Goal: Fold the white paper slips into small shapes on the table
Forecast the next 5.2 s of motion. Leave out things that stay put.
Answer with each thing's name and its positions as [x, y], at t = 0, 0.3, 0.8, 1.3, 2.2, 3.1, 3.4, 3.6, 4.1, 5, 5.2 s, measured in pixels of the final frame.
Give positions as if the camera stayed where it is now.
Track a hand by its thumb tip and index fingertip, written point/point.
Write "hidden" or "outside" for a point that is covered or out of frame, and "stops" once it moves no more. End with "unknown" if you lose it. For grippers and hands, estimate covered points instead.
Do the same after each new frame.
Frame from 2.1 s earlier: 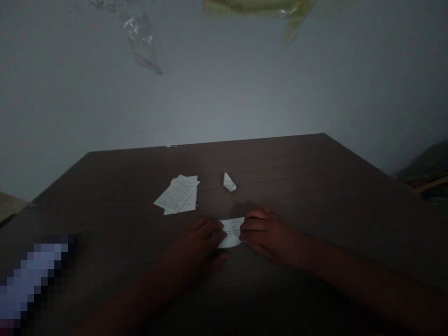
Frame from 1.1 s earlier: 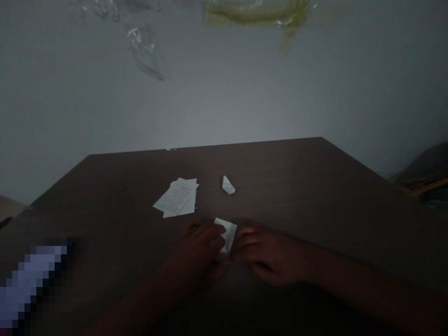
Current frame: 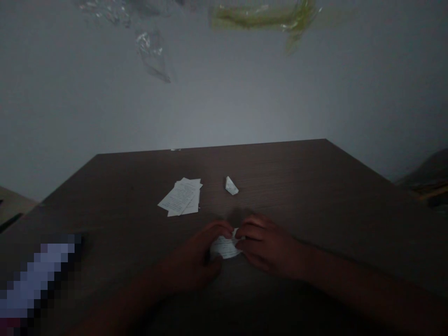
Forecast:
white printed paper slip: [227, 245] [231, 241] [233, 238] [231, 234] [230, 232] [228, 227] stops
left hand: [211, 257]/[232, 239] [215, 249]/[225, 257] [223, 252]/[227, 259] [218, 246]/[225, 247] [217, 244]/[224, 242] [218, 240]/[229, 228] [218, 239]/[229, 228] [219, 239]/[229, 228] [218, 240]/[229, 229] [218, 240]/[230, 228] [214, 240]/[227, 231]
right hand: [240, 252]/[232, 249] [242, 255]/[239, 258] [237, 246]/[242, 250] [238, 244]/[238, 246] [236, 261]/[233, 242] [235, 260]/[227, 242] [236, 254]/[228, 239] [237, 248]/[231, 237] [237, 247]/[231, 233] [241, 234]/[238, 225] [239, 249]/[230, 241]

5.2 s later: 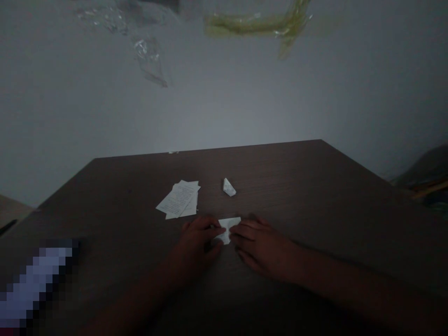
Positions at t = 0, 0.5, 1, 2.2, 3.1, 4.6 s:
white printed paper slip: [227, 230] [227, 230] [228, 232] [231, 235] stops
left hand: [213, 243]/[226, 233] [213, 243]/[224, 238] [216, 243]/[226, 242] [218, 246]/[232, 240] [225, 250]/[236, 245] [218, 261]/[235, 249]
right hand: [238, 251]/[229, 243] [238, 254]/[228, 244] [240, 245]/[228, 245] [241, 240]/[233, 240] [243, 235]/[244, 229] [244, 236]/[246, 232]

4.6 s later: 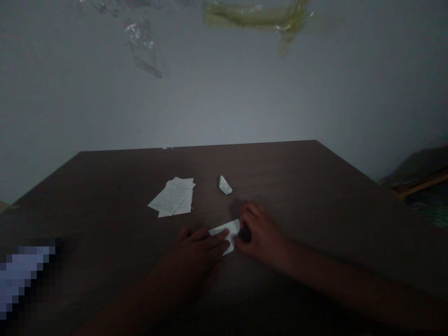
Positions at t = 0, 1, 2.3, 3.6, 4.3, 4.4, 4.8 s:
left hand: [211, 261]/[229, 248] [210, 261]/[230, 248] [207, 246]/[227, 247] [215, 247]/[220, 245] [212, 242]/[218, 245] [212, 243]/[218, 245] [211, 251]/[220, 246]
right hand: [238, 235]/[240, 231] [236, 242]/[241, 236] [242, 255]/[231, 259] [243, 264]/[226, 266] [239, 267]/[229, 264] [240, 267]/[229, 264] [238, 268]/[223, 261]

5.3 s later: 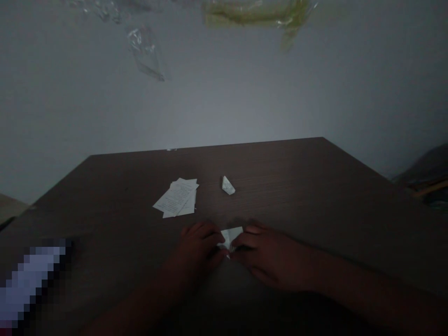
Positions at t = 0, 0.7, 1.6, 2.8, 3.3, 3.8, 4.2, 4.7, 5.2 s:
white printed paper slip: [230, 239] [230, 238] [229, 239] [231, 241] [229, 240] [227, 231] [226, 229] [227, 232] [234, 245]
left hand: [215, 249]/[224, 244] [217, 248]/[225, 245] [214, 252]/[223, 244] [212, 251]/[228, 253] [211, 270]/[231, 254] [208, 264]/[226, 242] [208, 263]/[225, 243] [204, 244]/[215, 232] [212, 248]/[228, 243]
right hand: [245, 266]/[230, 261] [242, 265]/[234, 263] [242, 265]/[233, 266] [245, 254]/[228, 254] [243, 255]/[232, 259] [243, 257]/[226, 253] [242, 260]/[223, 253] [241, 265]/[225, 257] [243, 259]/[226, 258]

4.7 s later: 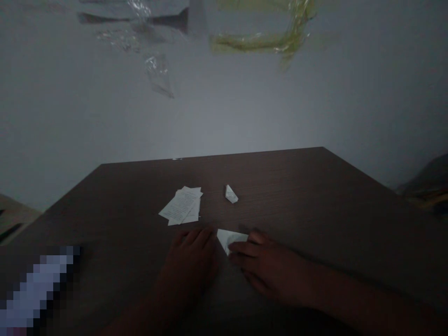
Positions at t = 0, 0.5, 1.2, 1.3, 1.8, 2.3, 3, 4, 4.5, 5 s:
white printed paper slip: [230, 241] [237, 255] [230, 255] [230, 255] [231, 256] [234, 262] [233, 260] [226, 250] stops
left hand: [207, 253]/[218, 240] [215, 257]/[231, 252] [220, 268]/[227, 253] [217, 266]/[228, 253] [216, 271]/[231, 252] [217, 273]/[236, 257] [212, 273]/[230, 272] [216, 248]/[220, 253] [215, 247]/[225, 245] [207, 253]/[226, 247]
right hand: [244, 275]/[228, 267] [246, 269]/[229, 268] [245, 265]/[232, 257] [246, 267]/[232, 260] [246, 275]/[245, 273] [241, 276]/[237, 264] [240, 267]/[242, 269] [233, 273]/[225, 259] [237, 274]/[226, 257] [241, 263]/[230, 252]

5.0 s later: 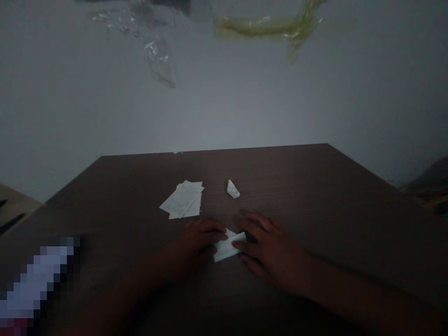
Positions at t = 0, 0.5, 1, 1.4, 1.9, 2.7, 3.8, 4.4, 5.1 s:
white printed paper slip: [228, 245] [232, 243] [234, 241] [233, 244] [236, 242] [239, 243] [235, 244] [234, 242] [236, 240]
left hand: [208, 248]/[227, 242] [213, 249]/[229, 238] [213, 251]/[232, 238] [221, 262]/[236, 249] [223, 261]/[228, 257] [220, 249]/[230, 247] [221, 256]/[230, 248] [222, 250]/[230, 257] [221, 244]/[224, 245]
right hand: [242, 258]/[231, 247] [244, 253]/[234, 242] [249, 235]/[244, 230] [247, 254]/[233, 246] [255, 244]/[251, 238] [248, 239]/[249, 241] [248, 261]/[235, 248] [243, 252]/[241, 255] [243, 238]/[245, 240]

